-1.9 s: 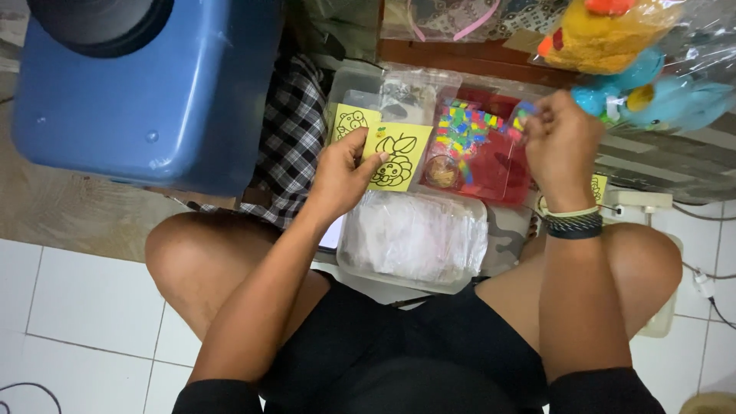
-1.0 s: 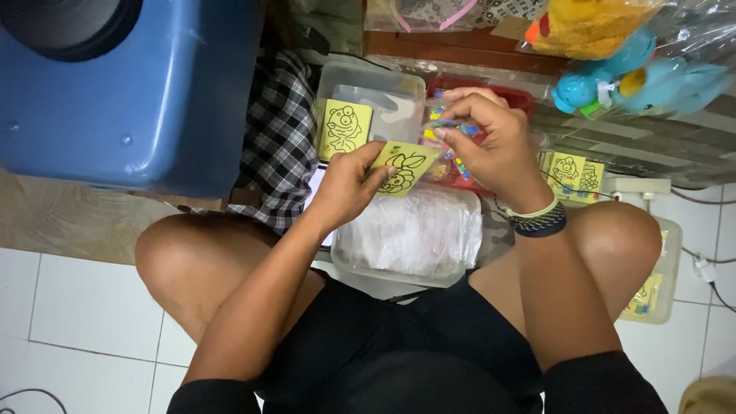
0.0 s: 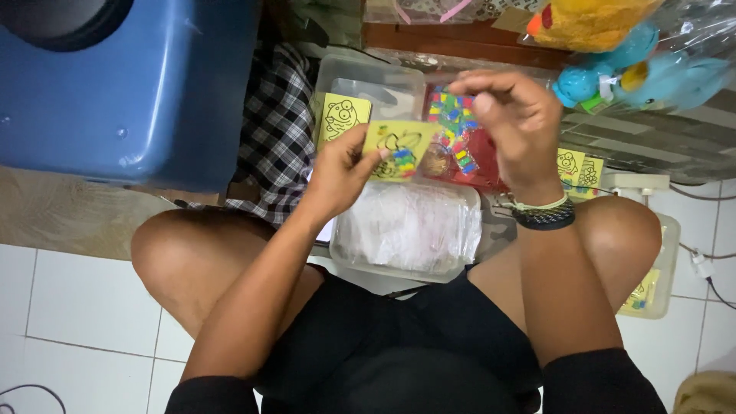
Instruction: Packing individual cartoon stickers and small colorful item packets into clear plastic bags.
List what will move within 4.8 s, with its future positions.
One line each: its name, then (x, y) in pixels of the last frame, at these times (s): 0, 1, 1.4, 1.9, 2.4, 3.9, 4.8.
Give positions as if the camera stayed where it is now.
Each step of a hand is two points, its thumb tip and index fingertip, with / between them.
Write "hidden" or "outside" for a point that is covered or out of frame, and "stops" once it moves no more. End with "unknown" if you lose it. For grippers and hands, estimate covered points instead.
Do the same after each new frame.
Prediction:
yellow fruit cartoon sticker in clear bag: (398, 151) (368, 136) (371, 138) (374, 141) (402, 158) (404, 152) (399, 168)
strip of colorful packets: (400, 162) (375, 149) (377, 152) (377, 155) (398, 167) hidden (393, 191)
left hand: (382, 155)/(383, 145) (351, 142)/(352, 131) (355, 144)/(357, 129) (358, 148)/(359, 134) (382, 162)/(386, 148) (397, 165)/(390, 124) (385, 152)/(374, 114)
right hand: (474, 101)/(464, 90) (437, 181)/(434, 176) (425, 169)/(426, 165) (454, 134)/(449, 128) (478, 95)/(490, 94) (434, 118)/(431, 126) (425, 117)/(421, 124)

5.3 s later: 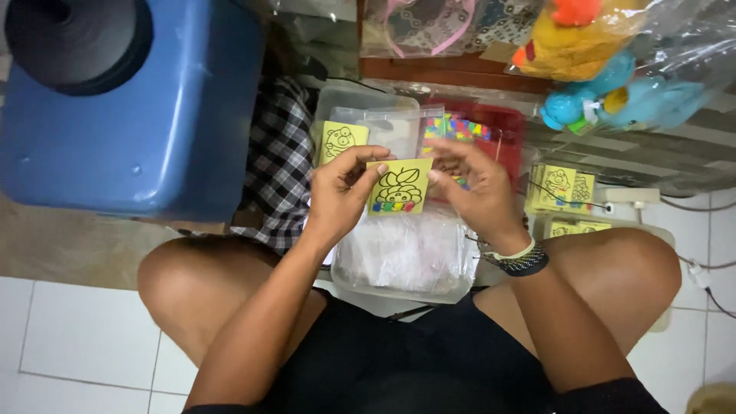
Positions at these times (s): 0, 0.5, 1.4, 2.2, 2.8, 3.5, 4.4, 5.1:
yellow fruit cartoon sticker in clear bag: (399, 186) (406, 185) (408, 183) (405, 159) (620, 129) (573, 314) (548, 260) (582, 247)
strip of colorful packets: (393, 207) (395, 202) (398, 207) (409, 189) (656, 180) hidden hidden hidden
left hand: (385, 167)/(391, 151) (389, 177)/(392, 159) (390, 183)/(391, 170) (390, 179)/(384, 161) (395, 238)/(400, 224) (370, 237)/(378, 222) (349, 243)/(348, 222) (393, 243)/(394, 238)
right hand: (432, 173)/(438, 137) (440, 173)/(440, 155) (440, 155)/(441, 148) (436, 153)/(440, 147) (713, 169)/(728, 167) (576, 333)/(590, 328) (540, 282)/(546, 269) (623, 303)/(621, 297)

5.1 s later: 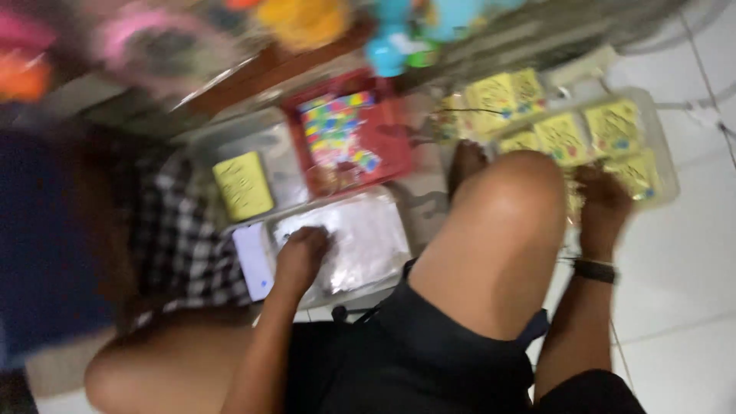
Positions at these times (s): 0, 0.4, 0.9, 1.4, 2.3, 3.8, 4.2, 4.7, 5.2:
yellow fish cartoon sticker: (243, 185) (243, 185) (243, 185) (243, 185) (243, 185) (243, 185) (243, 185) (243, 185) (270, 199)
clear plastic bag: hidden (329, 243) (261, 213) (268, 212) (275, 199) (249, 209) (235, 197) (168, 188) (146, 190)
left hand: (326, 244)/(327, 237) (317, 250)/(317, 246) (256, 225)/(253, 216) (251, 210)/(250, 205) (321, 230)/(328, 224) (258, 214)/(251, 198) (223, 212)/(215, 195) (178, 212)/(165, 199) (160, 208)/(149, 200)
right hand: (589, 183)/(582, 179) (302, 200)/(285, 157) (279, 203)/(263, 186) (264, 187)/(255, 160) (278, 191)/(266, 176) (247, 218)/(225, 194) (254, 169)/(242, 149) (248, 186)/(242, 170) (262, 174)/(245, 166)

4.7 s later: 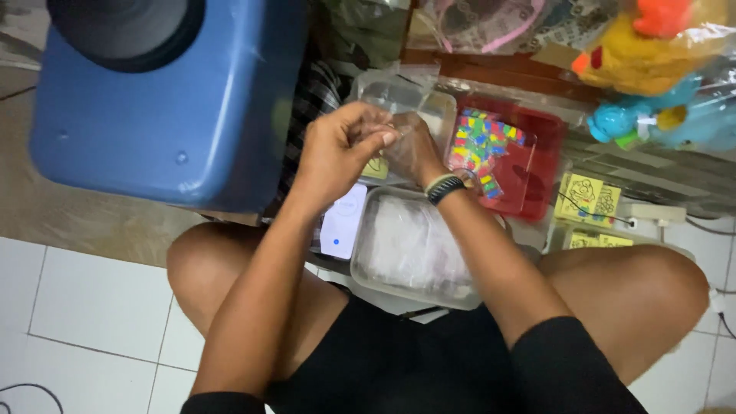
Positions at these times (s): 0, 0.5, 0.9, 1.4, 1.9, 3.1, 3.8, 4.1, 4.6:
yellow fish cartoon sticker: (375, 167) (376, 165) (424, 147) (566, 126) (560, 139) (547, 156) (473, 193) (465, 215) (482, 189)
clear plastic bag: (403, 115) (396, 106) (407, 115) (435, 176) (455, 192) (442, 189) (444, 174) (431, 192) (445, 164)
left hand: (390, 142)/(389, 123) (391, 130)/(389, 116) (400, 142)/(401, 124) (428, 185)/(432, 169) (442, 200)/(453, 175) (435, 177)/(436, 169) (433, 176)/(434, 168) (431, 175)/(437, 161) (429, 180)/(432, 170)
right hand: (387, 144)/(389, 126) (392, 139)/(384, 123) (459, 124)/(466, 120) (611, 105)/(634, 107) (561, 107)/(574, 109) (535, 123)/(543, 111) (490, 154)/(490, 139) (464, 187)/(461, 171) (518, 127)/(525, 99)

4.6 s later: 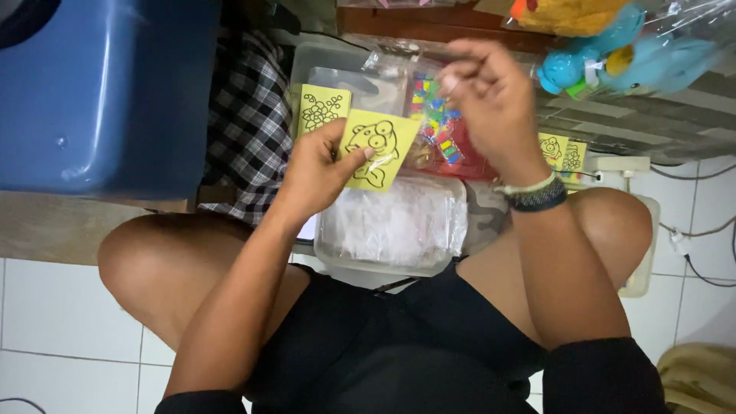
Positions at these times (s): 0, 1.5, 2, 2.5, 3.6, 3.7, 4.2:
yellow fish cartoon sticker: (376, 149) (385, 154) (388, 155) (384, 149) (370, 140) (373, 143) (394, 125)
clear plastic bag: (379, 136) (390, 145) (390, 149) (386, 146) (372, 120) (373, 127) (394, 114)
strip of colorful packets: hidden (432, 102) (402, 139) (396, 145) (361, 161) (363, 164) (379, 147)
left hand: (366, 154)/(367, 143) (375, 160)/(377, 147) (378, 162)/(378, 147) (378, 156)/(377, 131) (347, 127)/(349, 95) (348, 123)/(347, 87) (370, 149)/(370, 129)
right hand: (447, 89)/(450, 59) (435, 98)/(438, 89) (414, 115)/(405, 98) (407, 117)/(403, 112) (409, 118)/(422, 50) (402, 119)/(401, 84) (428, 91)/(433, 64)

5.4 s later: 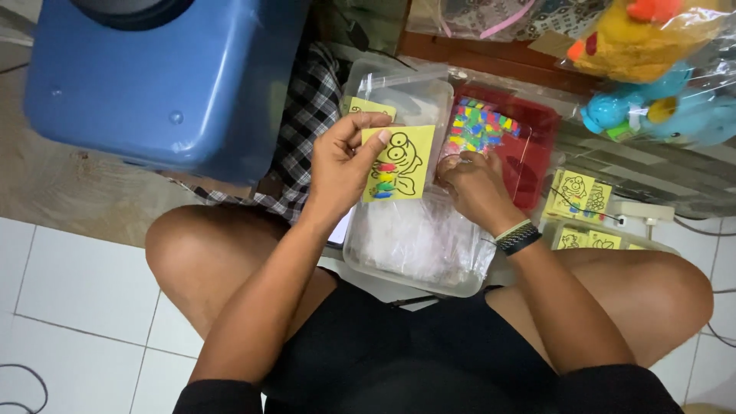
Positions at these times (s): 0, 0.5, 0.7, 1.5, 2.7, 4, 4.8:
yellow fish cartoon sticker: (398, 162) (395, 164) (394, 163) (403, 169) (432, 186) (438, 167) (434, 182)
clear plastic bag: (400, 145) (397, 146) (397, 145) (408, 154) (436, 177) (442, 156) (435, 168)
strip of colorful packets: (385, 181) (382, 182) (381, 181) (387, 185) (412, 195) (419, 178) (418, 196)
left hand: (386, 137)/(386, 119) (385, 138)/(387, 120) (385, 138)/(386, 119) (392, 148)/(398, 131) (426, 170)/(435, 156) (417, 159)/(400, 95) (426, 165)/(440, 145)
right hand: (447, 191)/(445, 186) (446, 190)/(447, 189) (450, 190)/(446, 188) (477, 161)/(472, 163) (464, 147)/(472, 138) (477, 136)/(465, 141) (460, 135)/(454, 142)

